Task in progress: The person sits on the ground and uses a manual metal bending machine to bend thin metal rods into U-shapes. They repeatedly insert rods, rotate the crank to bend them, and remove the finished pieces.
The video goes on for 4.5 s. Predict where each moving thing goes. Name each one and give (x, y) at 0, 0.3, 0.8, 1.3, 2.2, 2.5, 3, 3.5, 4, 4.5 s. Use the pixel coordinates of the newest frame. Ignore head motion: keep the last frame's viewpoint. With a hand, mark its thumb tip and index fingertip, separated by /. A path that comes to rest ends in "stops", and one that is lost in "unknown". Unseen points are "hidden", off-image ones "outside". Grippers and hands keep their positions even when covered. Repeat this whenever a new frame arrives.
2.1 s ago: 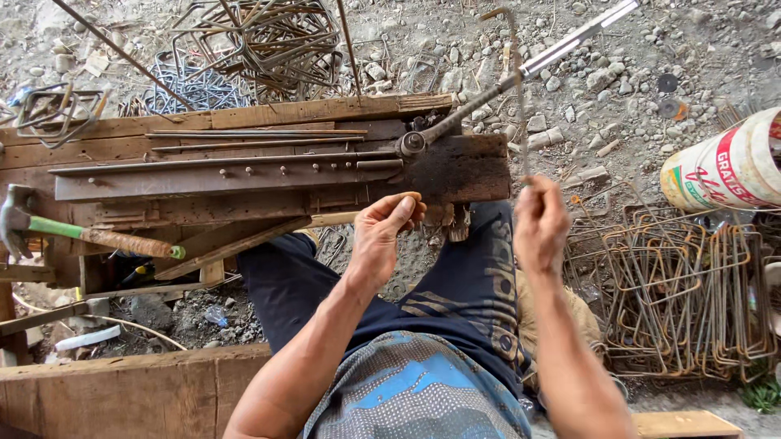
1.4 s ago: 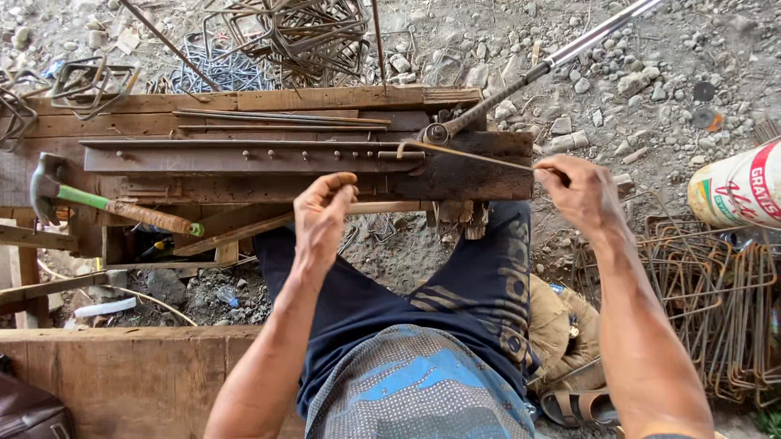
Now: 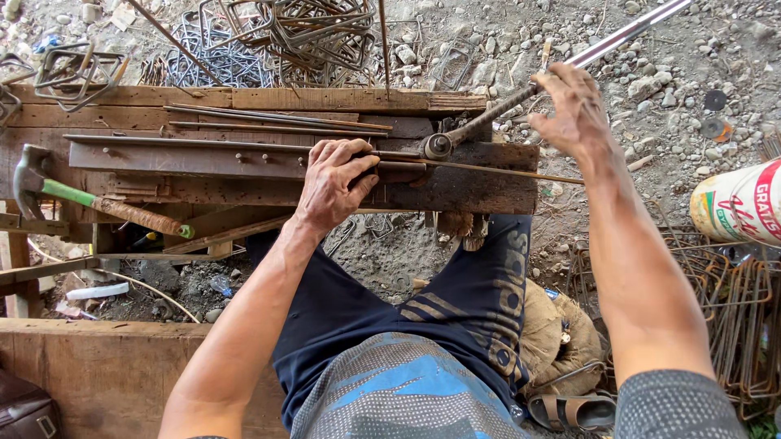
long steel bending lever: (555, 76) (566, 80) (592, 109) (585, 266) (592, 232) (594, 234) (597, 230) (603, 221) (552, 90) (552, 90)
thin bent metal rod: (476, 168) (482, 168) (472, 183) (421, 231) (424, 240) (426, 249) (425, 231) (365, 240) (377, 236) (378, 197)
left hand: (377, 177)/(379, 160) (376, 176)/(376, 159) (376, 178)/(377, 161) (365, 185)/(364, 162) (426, 292)/(420, 313) (431, 307)/(430, 304) (426, 246)/(433, 248) (370, 325)/(374, 326) (391, 315)/(395, 317) (416, 296)/(419, 293)
right hand: (531, 118)/(538, 75) (553, 89)/(565, 97) (612, 66)/(594, 66) (565, 255)/(582, 266) (566, 221)/(589, 231) (569, 223)/(588, 234) (573, 212)/(591, 232) (582, 210)/(592, 223) (495, 229)/(508, 203) (394, 258)/(396, 247)

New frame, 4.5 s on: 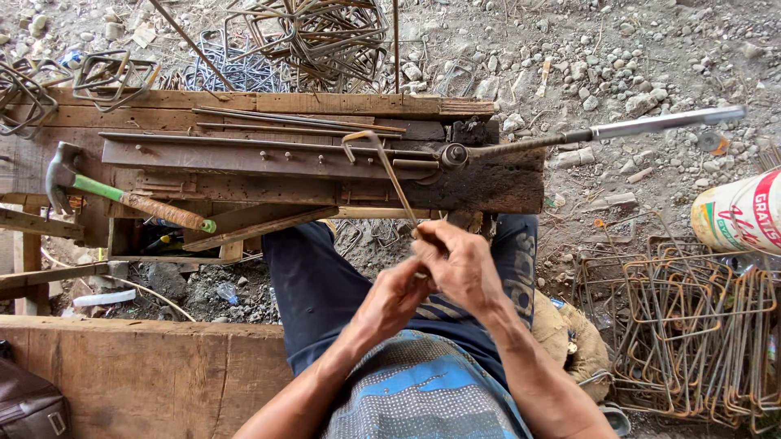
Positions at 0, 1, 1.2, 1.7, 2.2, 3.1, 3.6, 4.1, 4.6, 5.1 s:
long steel bending lever: (594, 133) (594, 133) (594, 133) (594, 133) (594, 133) (571, 90) (590, 114) (605, 219) (592, 257) (598, 234)
thin bent metal rod: (397, 185) (436, 148) (441, 153) (437, 148) (434, 159) (448, 163) (448, 167) (443, 189) stops
left hand: (431, 282)/(434, 279) (395, 142)/(401, 145) (396, 143)/(400, 146) (389, 167)/(387, 145) (390, 189)/(387, 169) (383, 194)/(384, 170) (385, 191)/(384, 168) (390, 221)/(392, 213) (431, 260)/(434, 243) (394, 235)/(385, 208)
right hand: (412, 241)/(413, 233) (480, 154)/(502, 174) (474, 161)/(497, 185) (496, 157)/(499, 170) (479, 161)/(482, 171) (566, 101)/(580, 106) (610, 70)/(608, 88) (579, 223)/(606, 230) (578, 256)/(591, 268) (572, 236)/(597, 243)

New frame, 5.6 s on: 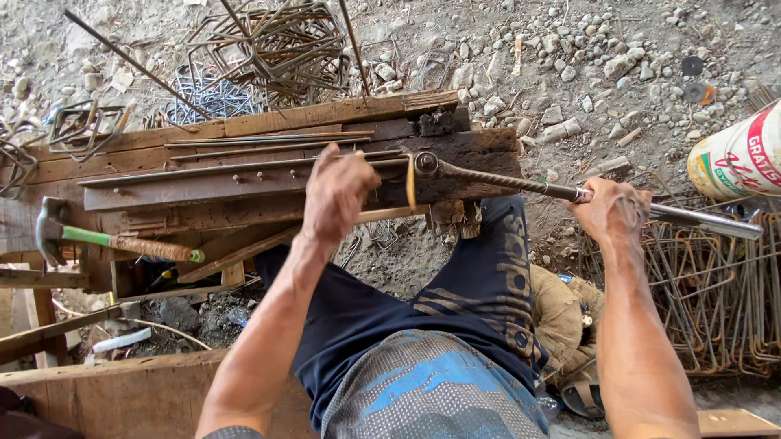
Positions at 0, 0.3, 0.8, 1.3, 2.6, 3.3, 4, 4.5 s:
long steel bending lever: (585, 195) (582, 196) (583, 185) (582, 164) (533, 73) (563, 101) (576, 249) (570, 241)
thin bent metal rod: (406, 165) (372, 121) (389, 153) (383, 154) (382, 158) (379, 157) (387, 169) (384, 167)
left hand: (365, 173)/(375, 181) (370, 170)/(374, 147) (413, 204)/(408, 178) (412, 203)/(404, 179) (410, 205)/(409, 184) (402, 205)/(403, 209) (412, 206)/(404, 211) (415, 207)/(405, 212)
right hand: (563, 200)/(585, 204) (565, 200)/(583, 202) (565, 188)/(581, 191) (570, 174)/(585, 170) (529, 86)/(540, 78) (541, 102)/(572, 116) (568, 245)/(573, 251) (567, 243)/(571, 254)

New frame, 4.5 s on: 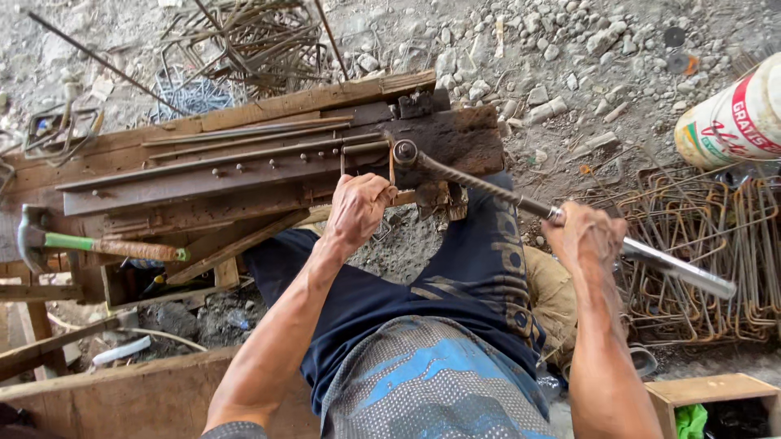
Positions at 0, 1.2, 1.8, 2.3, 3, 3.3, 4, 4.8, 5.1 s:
long steel bending lever: (556, 216) (570, 167) (568, 156) (568, 152) (549, 92) (510, 52) (521, 54) (563, 163) (561, 206)
thin bent metal rod: (366, 150) (384, 158) (343, 110) (364, 152) (368, 154) (369, 157) (367, 154) (371, 151) (375, 152)
left hand: (400, 190)/(390, 196) (388, 195)/(369, 143) (335, 134)/(337, 147) (404, 178)/(384, 158) (401, 193)/(392, 163) (405, 193)/(395, 163) (401, 190)/(393, 161) (403, 179)/(396, 157) (407, 165)/(400, 153)
right hand: (554, 219)/(559, 230) (558, 166)/(573, 173) (555, 159)/(567, 157) (551, 150)/(569, 156) (542, 91)/(555, 99) (507, 61)/(517, 57) (506, 63)/(517, 53) (547, 174)/(575, 177) (555, 210)/(568, 220)

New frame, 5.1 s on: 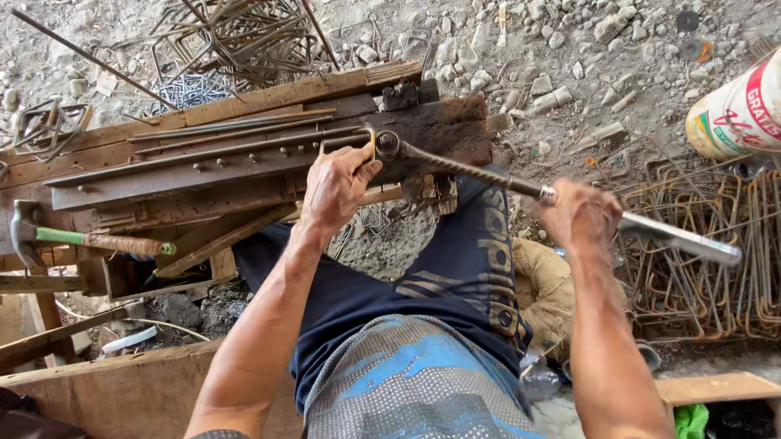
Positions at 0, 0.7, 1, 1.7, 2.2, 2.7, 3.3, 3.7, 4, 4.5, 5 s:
long steel bending lever: (549, 195) (546, 204) (535, 229) (558, 167) (555, 167) (557, 165) (556, 164) (557, 155) (555, 133) (552, 118) (553, 112)
thin bent metal rod: (349, 144) (349, 146) (347, 145) (351, 135) (344, 142) (299, 94) (325, 126) (327, 135) (331, 135) (334, 128) (346, 157)
left hand: (381, 156)/(376, 144) (383, 168)/(377, 155) (382, 167)/(376, 151) (376, 145)/(374, 141) (363, 159)/(371, 147) (242, 88)/(243, 80) (303, 132)/(300, 121) (309, 145)/(309, 137) (314, 148)/(315, 138) (315, 132)/(315, 127) (319, 186)/(332, 183)
right hand: (543, 200)/(557, 210) (532, 204)/(551, 220) (530, 230)/(540, 245) (545, 158)/(562, 185) (540, 156)/(562, 183) (533, 159)/(564, 179) (538, 155)/(563, 180) (543, 144)/(563, 168) (546, 137)/(563, 147) (537, 122)/(558, 129) (533, 115)/(559, 124)

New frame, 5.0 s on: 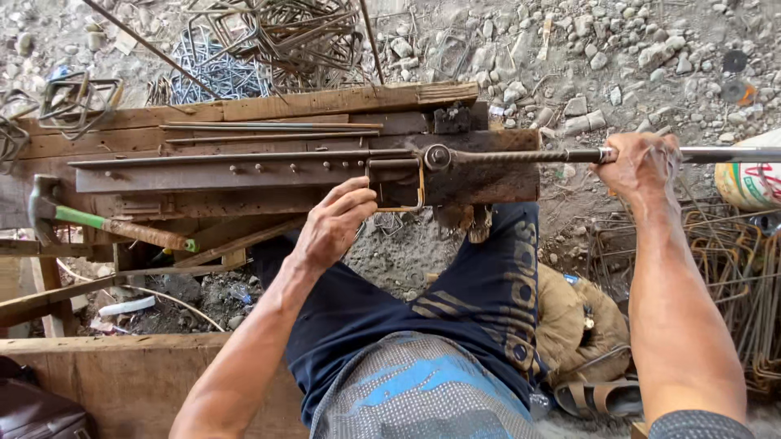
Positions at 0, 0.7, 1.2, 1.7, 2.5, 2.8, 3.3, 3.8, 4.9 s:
long steel bending lever: (607, 155) (587, 262) (599, 236) (594, 226) (601, 214) (603, 210) (597, 212) (598, 206) (598, 119)
thin bent metal rod: (395, 183) (392, 197) (385, 175) (304, 133) (55, 119) (59, 116) (52, 115) stops
thin straight metal rod: hidden hidden hidden hidden hidden hidden (283, 135) (284, 133) (428, 192)
left hand: (363, 209)/(376, 207) (368, 214)/(375, 213) (367, 184)/(372, 183) (260, 155)/(264, 148) (19, 140)/(21, 145) (36, 148)/(28, 148) (244, 147)/(243, 121) (243, 132)/(243, 122) (348, 221)/(349, 218)
right hand: (585, 155)/(611, 168) (586, 253)/(598, 256) (597, 223)/(602, 240) (575, 215)/(600, 227) unknown

